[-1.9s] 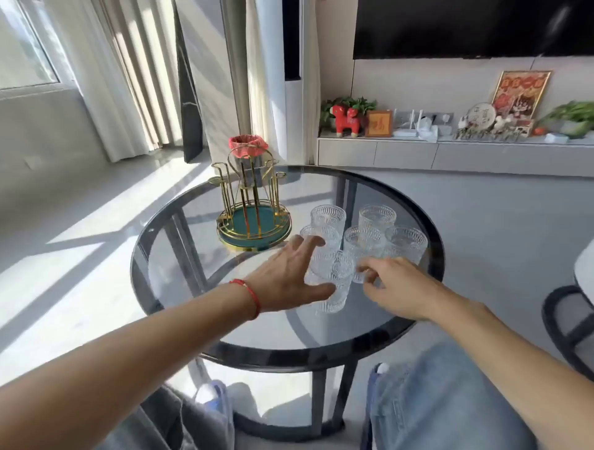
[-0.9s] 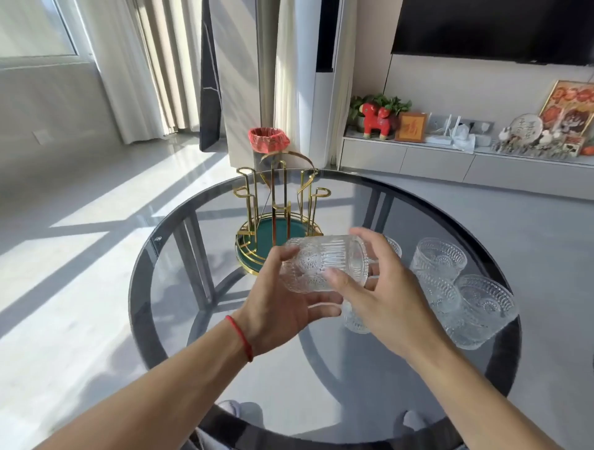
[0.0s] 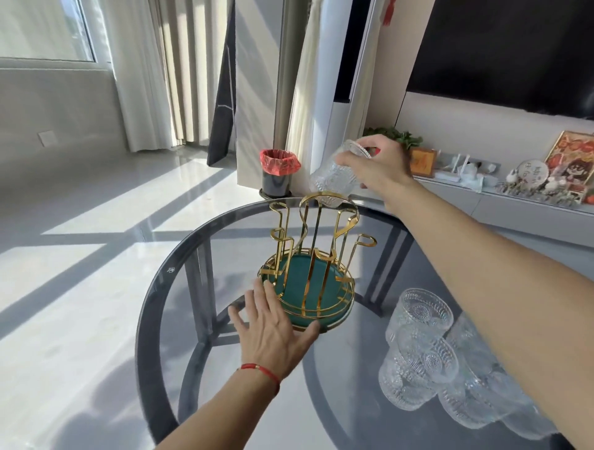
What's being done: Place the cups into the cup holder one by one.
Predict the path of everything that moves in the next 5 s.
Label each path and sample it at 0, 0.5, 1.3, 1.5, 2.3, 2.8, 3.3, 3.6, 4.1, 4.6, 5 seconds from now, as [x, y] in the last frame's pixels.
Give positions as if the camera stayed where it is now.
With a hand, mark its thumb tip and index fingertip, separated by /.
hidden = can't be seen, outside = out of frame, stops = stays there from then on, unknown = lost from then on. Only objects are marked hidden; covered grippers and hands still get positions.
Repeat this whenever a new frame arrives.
clear ribbed glass cup: [339, 173] [309, 217] [312, 220] stops
clear ribbed glass cup: [416, 368] [416, 368] [416, 368] [416, 368] [409, 361] [384, 317] [437, 237] [397, 199] [355, 218] [346, 230] [346, 234]
left hand: [320, 315]/[266, 277] [318, 317]/[267, 277] [327, 321]/[292, 282] [372, 336]/[362, 305] [433, 376]/[394, 317] [373, 301]/[376, 303] [330, 341]/[327, 321] [321, 337]/[323, 318] stops
right hand: [336, 154]/[355, 141] [309, 216]/[303, 192] [378, 197]/[368, 193] [428, 245]/[416, 243] [455, 307]/[445, 305] [396, 338]/[401, 292] [451, 221]/[469, 203] [399, 182]/[415, 170] [358, 209]/[367, 185] [350, 241]/[344, 205] [364, 236]/[359, 202]

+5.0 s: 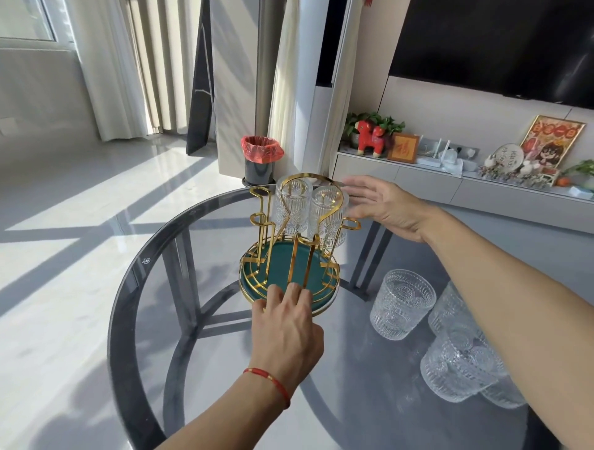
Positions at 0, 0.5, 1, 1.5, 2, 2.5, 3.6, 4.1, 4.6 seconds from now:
clear ribbed glass cup: [402, 304] [402, 304] [400, 305] [361, 310] [339, 290] [335, 131] [254, 214] [260, 213] [260, 213]
left hand: [307, 319]/[306, 303] [329, 332]/[339, 309] [336, 334]/[347, 311] [377, 343]/[357, 286] [354, 306]/[339, 278] [298, 328]/[301, 304] [289, 321]/[296, 302] [303, 319]/[302, 315] [378, 366]/[391, 344]
right hand: [348, 218]/[342, 184] [399, 304]/[388, 271] [396, 312]/[397, 270] [363, 344]/[364, 271] [363, 287]/[337, 287] [345, 101]/[367, 84] [245, 211]/[247, 173] [294, 211]/[292, 171] [433, 348]/[425, 316]

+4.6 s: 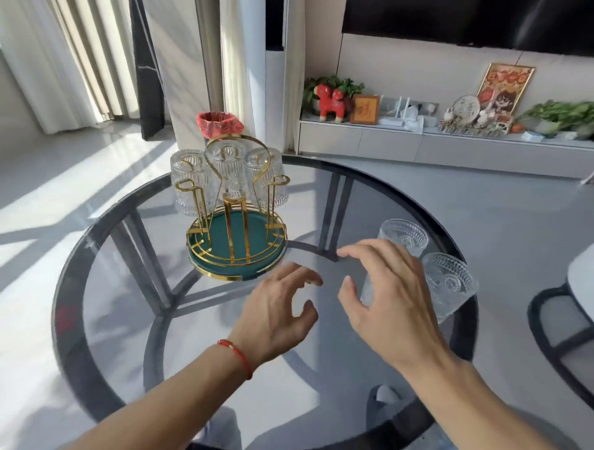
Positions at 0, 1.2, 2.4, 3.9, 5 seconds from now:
clear ribbed glass cup: hidden [294, 252] [278, 174] [274, 206] [274, 206]
clear ribbed glass cup: [445, 286] [445, 286] [445, 286] [426, 291] [293, 271]
left hand: [310, 304]/[322, 284] [316, 263]/[274, 225] [269, 298]/[266, 263] [323, 301]/[320, 276] [315, 278]/[280, 243]
right hand: [350, 279]/[345, 253] [327, 254]/[306, 257] [265, 165]/[289, 129] [395, 278]/[408, 245] [330, 263]/[314, 263]

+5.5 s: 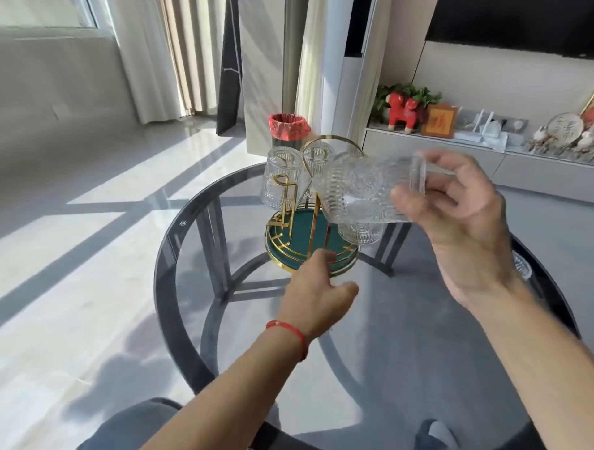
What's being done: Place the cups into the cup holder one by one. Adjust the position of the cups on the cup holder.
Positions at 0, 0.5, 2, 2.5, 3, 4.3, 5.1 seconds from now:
clear ribbed glass cup: [373, 189] [292, 172] [284, 206] stops
clear ribbed glass cup: [520, 266] [520, 266] [488, 275] [433, 282] [382, 271] [323, 221] [327, 222]
left hand: [354, 287]/[337, 257] [329, 293]/[326, 269] [386, 298]/[395, 274] [434, 304]/[400, 259] [377, 258]/[357, 241] [338, 307]/[333, 293] [335, 286]/[335, 274]
right hand: [395, 186]/[417, 152] [283, 162]/[312, 120] [460, 267]/[507, 233] [413, 307]/[431, 248] [408, 261]/[392, 241] [304, 211]/[317, 191] [367, 201]/[364, 185]

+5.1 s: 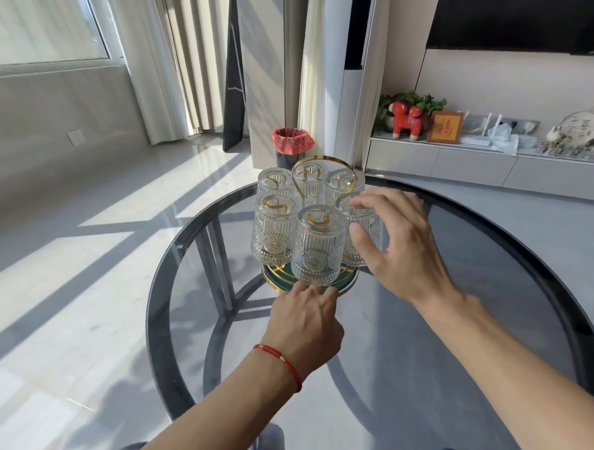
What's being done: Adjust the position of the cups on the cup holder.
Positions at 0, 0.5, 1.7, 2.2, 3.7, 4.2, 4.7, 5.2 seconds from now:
left hand: [330, 313]/[330, 299] [329, 325]/[333, 288] [329, 333]/[327, 314] [326, 330]/[321, 325] [317, 333]/[316, 333] stops
right hand: [357, 223]/[355, 206] [353, 218]/[354, 206] [366, 219]/[372, 204] [367, 216]/[368, 202] [361, 179]/[364, 171] [343, 171]/[353, 176] [343, 175]/[354, 181] [352, 145]/[360, 161]

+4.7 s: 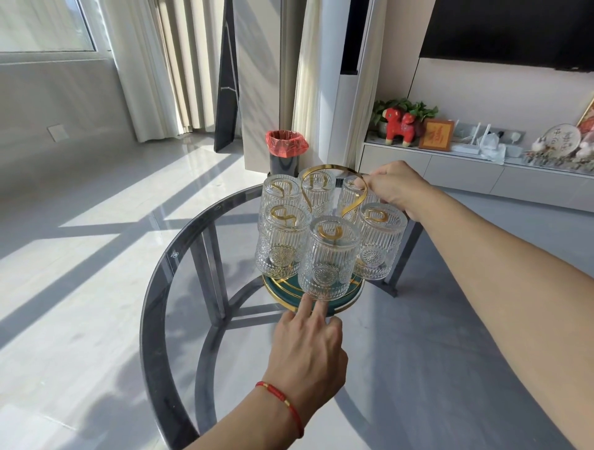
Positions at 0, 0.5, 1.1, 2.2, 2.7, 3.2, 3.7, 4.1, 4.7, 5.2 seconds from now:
right hand: [350, 184]/[360, 190] [361, 153]/[368, 170] [312, 135]/[313, 179] [312, 126]/[304, 174] [308, 130]/[311, 162] [311, 128]/[305, 174] [309, 123]/[301, 170] [286, 162]/[281, 189] [266, 149]/[268, 181] [268, 152]/[273, 184]

